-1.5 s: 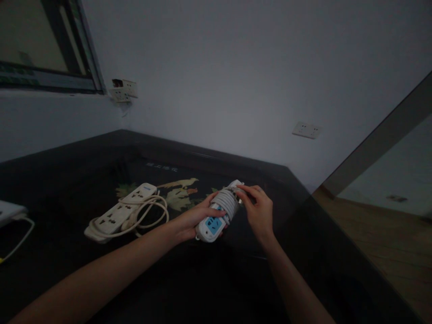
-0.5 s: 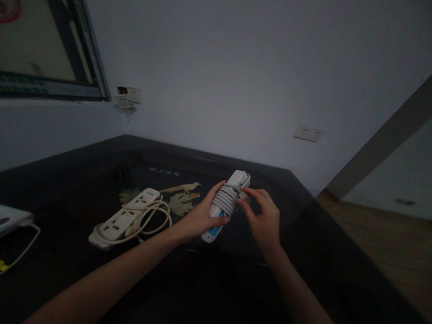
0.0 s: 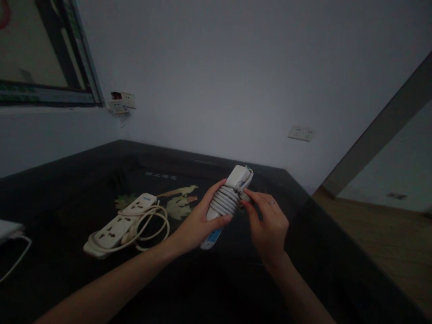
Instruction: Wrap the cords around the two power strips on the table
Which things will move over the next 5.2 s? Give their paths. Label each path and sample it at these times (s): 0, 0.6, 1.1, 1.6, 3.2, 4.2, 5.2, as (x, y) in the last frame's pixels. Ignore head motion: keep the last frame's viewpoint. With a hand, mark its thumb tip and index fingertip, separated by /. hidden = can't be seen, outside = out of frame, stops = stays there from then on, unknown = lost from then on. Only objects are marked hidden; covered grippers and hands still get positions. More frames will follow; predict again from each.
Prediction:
white power strip with blue sockets: (226, 204) (226, 212) (224, 224) (224, 221) (218, 210) hidden (280, 227)
left hand: (231, 217)/(226, 182) (231, 215)/(223, 184) (235, 219)/(228, 193) (234, 222)/(225, 198) (212, 197)/(216, 189) (241, 242)/(244, 232) (241, 242)/(244, 241)
right hand: (247, 201)/(243, 192) (243, 201)/(240, 191) (238, 204)/(234, 198) (235, 204)/(230, 198) (204, 238)/(231, 197) unknown

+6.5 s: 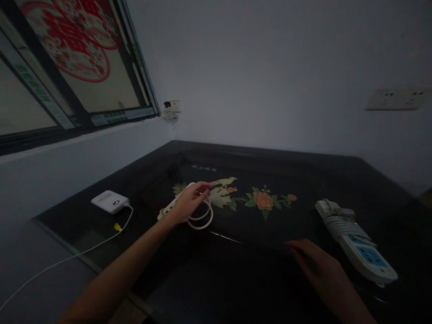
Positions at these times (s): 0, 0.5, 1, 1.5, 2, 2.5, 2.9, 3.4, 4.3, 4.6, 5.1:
cream power strip with cord: (171, 206) (182, 203) (184, 203) (182, 204) (180, 204) (218, 227) (258, 251) (258, 252) stops
left hand: (209, 192)/(213, 189) (180, 212)/(185, 191) (179, 216)/(183, 192) (180, 205)/(183, 200) (179, 203)/(184, 195) (217, 229)/(220, 210) (258, 255)/(254, 231) (242, 232)/(242, 222) (271, 244)/(264, 239) (269, 253)/(272, 241) (281, 276)/(283, 261)
right hand: (294, 252)/(286, 245) (289, 253)/(282, 249) (289, 255)/(281, 252) (274, 255)/(266, 254) (207, 219)/(209, 200) (253, 228)/(249, 220) (296, 247)/(288, 240) (316, 242)/(306, 234) (287, 287)/(283, 261) (291, 292)/(286, 258) (298, 278)/(288, 263)

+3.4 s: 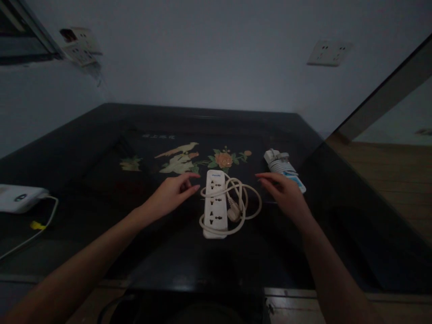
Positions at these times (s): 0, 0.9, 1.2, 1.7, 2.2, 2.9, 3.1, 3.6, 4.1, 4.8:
cream power strip with cord: (216, 202) (217, 204) (218, 206) (218, 205) (219, 205) (219, 204) (218, 204) (219, 204) (229, 215) (229, 216)
left hand: (200, 189)/(201, 181) (226, 192)/(220, 191) (226, 200)/(228, 191) (235, 214)/(237, 203) (240, 219)/(237, 205) (241, 205)/(240, 192) (236, 203)/(244, 181) (217, 189)/(210, 194) (224, 194)/(217, 201) (218, 197)/(217, 200)
right hand: (260, 182)/(254, 178) (240, 220)/(236, 202) (242, 222)/(239, 200) (247, 211)/(240, 203) (247, 202)/(241, 202) (244, 205)/(235, 194) (240, 204)/(231, 198) (236, 203)/(232, 197) (231, 197)/(231, 192) (225, 198)/(226, 195)

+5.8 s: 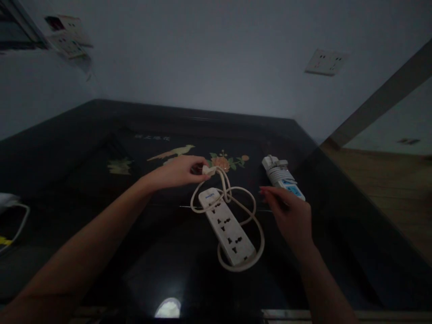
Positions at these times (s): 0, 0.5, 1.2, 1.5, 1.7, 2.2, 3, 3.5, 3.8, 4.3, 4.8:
cream power strip with cord: (227, 225) (227, 225) (226, 226) (226, 227) (226, 227) (227, 225) (222, 229) (223, 233) (224, 232) (226, 233) (231, 238)
left hand: (211, 178)/(209, 174) (211, 172)/(212, 165) (210, 164)/(209, 163) (211, 163)/(211, 162) (212, 164)/(214, 163) (214, 164)/(220, 160) (219, 169)/(225, 169) (226, 176)/(229, 183) (230, 188)/(227, 193) (227, 176)/(226, 180) (250, 232)/(232, 221)
right hand: (265, 195)/(258, 191) (251, 198)/(250, 204) (248, 196)/(247, 190) (242, 200)/(244, 184) (240, 207)/(243, 182) (242, 203)/(240, 194) (240, 206)/(234, 199) (239, 206)/(233, 202) (238, 204)/(232, 200) stops

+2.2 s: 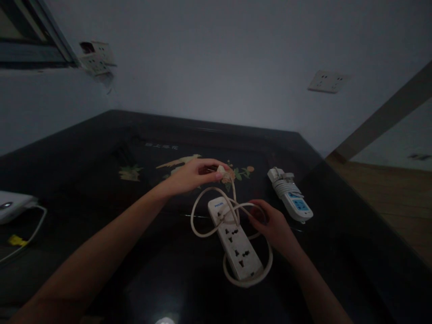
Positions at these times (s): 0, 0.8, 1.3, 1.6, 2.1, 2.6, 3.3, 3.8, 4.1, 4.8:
cream power strip with cord: (235, 237) (229, 241) (230, 245) (231, 245) (233, 245) (238, 251) (236, 244) (240, 250) (235, 246) (235, 245)
left hand: (224, 176)/(229, 171) (228, 180)/(233, 180) (234, 187)/(236, 194) (237, 199)/(234, 204) (234, 187)/(233, 191) (257, 246)/(238, 233) (237, 257)/(231, 251) (213, 239)/(214, 245) (202, 187)/(198, 192) (190, 135)/(200, 129)
right hand: (249, 215)/(247, 206) (247, 218)/(242, 211) (247, 218)/(241, 213) (245, 215)/(240, 212) (245, 214)/(239, 209) (246, 214)/(240, 210) (247, 215)/(242, 210) (249, 215)/(244, 207) (249, 216)/(245, 207) (258, 212)/(253, 205)

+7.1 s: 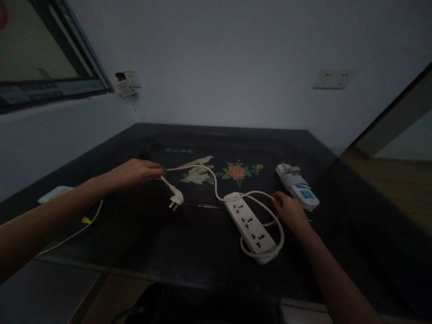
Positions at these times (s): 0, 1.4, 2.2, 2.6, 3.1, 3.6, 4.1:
left hand: (159, 172)/(160, 168) (227, 203)/(226, 202) (237, 178)/(242, 178) (231, 181)/(238, 179) (253, 253)/(249, 243) (241, 251)/(244, 248) (239, 240)/(242, 235)
right hand: (274, 201)/(271, 199) (273, 200)/(271, 198) (274, 202)/(275, 196) (275, 197)/(272, 196) (251, 201)/(250, 198) (229, 212)/(235, 189) (231, 212)/(234, 192)

